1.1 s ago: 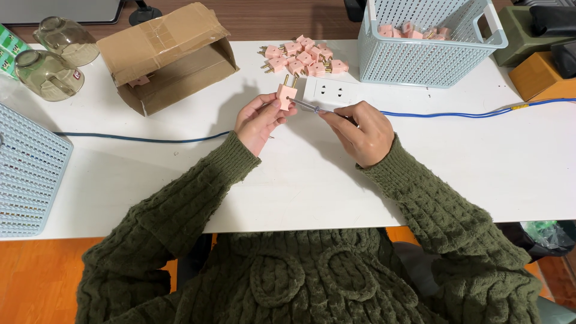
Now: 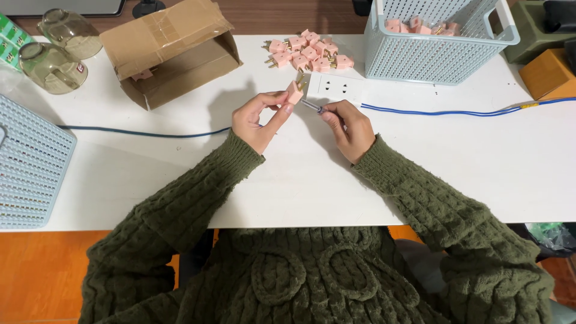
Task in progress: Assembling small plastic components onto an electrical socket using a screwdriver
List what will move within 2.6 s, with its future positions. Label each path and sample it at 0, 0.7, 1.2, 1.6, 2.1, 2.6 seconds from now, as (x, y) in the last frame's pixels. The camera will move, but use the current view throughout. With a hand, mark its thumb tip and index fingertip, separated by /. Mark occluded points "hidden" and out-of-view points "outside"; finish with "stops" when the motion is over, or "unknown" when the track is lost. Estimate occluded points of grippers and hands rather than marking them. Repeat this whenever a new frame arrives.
right hand: (323, 110)/(324, 111) (315, 119)/(326, 108) (315, 124)/(325, 112) (322, 113)/(319, 108) (314, 124)/(325, 109) (322, 113)/(320, 110)

